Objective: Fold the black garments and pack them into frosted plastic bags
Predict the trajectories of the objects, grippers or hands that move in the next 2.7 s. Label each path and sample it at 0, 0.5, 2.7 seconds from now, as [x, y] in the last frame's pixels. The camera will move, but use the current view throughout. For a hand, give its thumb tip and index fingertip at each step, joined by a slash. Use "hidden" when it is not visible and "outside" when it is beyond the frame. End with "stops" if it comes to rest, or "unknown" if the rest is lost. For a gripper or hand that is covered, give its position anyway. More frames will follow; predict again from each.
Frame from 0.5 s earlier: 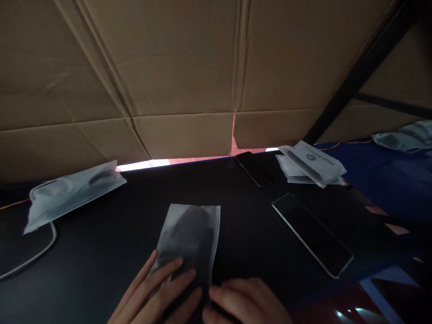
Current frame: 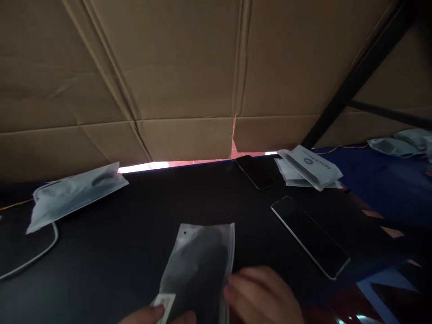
frosted plastic bag with black garment inside: [197, 277] [206, 274] hidden
right hand: [240, 281]/[227, 274] [244, 277]/[239, 270] [280, 265]/[272, 256]

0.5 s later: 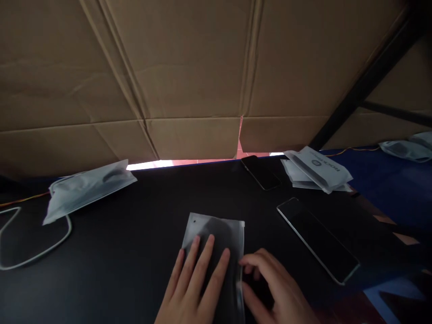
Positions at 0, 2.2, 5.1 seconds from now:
right hand: [248, 277]/[244, 270] [286, 267]/[277, 257] unknown

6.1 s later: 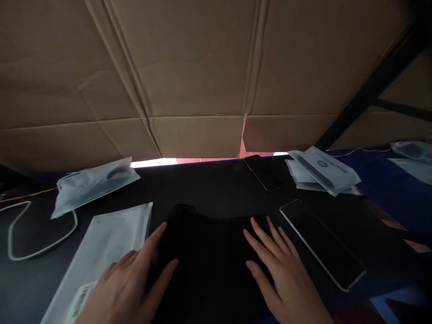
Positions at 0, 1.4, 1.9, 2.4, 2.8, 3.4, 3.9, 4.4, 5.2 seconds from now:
black garment: [215, 259] [225, 256] [234, 241] [235, 243] [233, 250] [211, 254] [211, 247] [215, 252] [216, 258]
frosted plastic bag with barcode label: [103, 257] [156, 258] [175, 259] [180, 255] [166, 241] [179, 242] [169, 255] [173, 263] [181, 266]
left hand: [166, 261]/[163, 224] [175, 274]/[180, 261] unknown
right hand: [248, 261]/[241, 230] [243, 284]/[230, 262] [199, 285]/[201, 293] [211, 300]/[207, 302] [247, 265]/[233, 249] [188, 294]/[193, 274] [174, 304]/[175, 281] [170, 312]/[168, 280] [202, 295]/[204, 261]

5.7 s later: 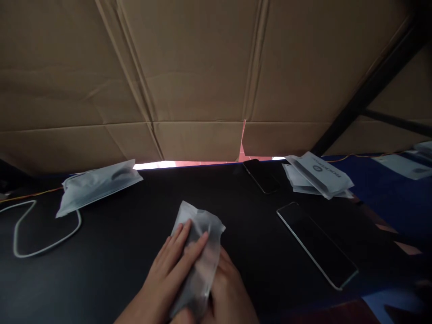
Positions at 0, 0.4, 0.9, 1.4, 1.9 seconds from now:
frosted plastic bag with barcode label: [192, 261] [196, 264] [182, 258] [192, 260] [193, 262]
left hand: [193, 307]/[199, 240] outside/[192, 251] [190, 290]/[182, 235] outside/[193, 242] [202, 282]/[211, 241]
right hand: [188, 287]/[173, 252] [194, 289]/[188, 259] [209, 284]/[188, 253] [188, 291]/[180, 282] [213, 277]/[206, 280]

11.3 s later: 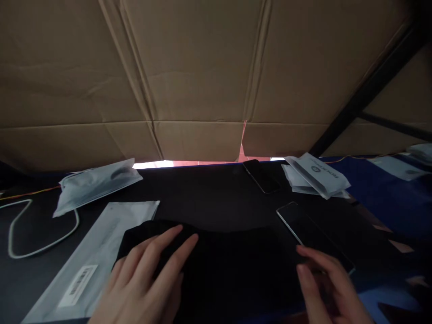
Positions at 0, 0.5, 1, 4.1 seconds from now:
black garment: hidden [205, 268] [229, 265] [224, 246]
frosted plastic bag with barcode label: [96, 257] [96, 257] [96, 257] [187, 232]

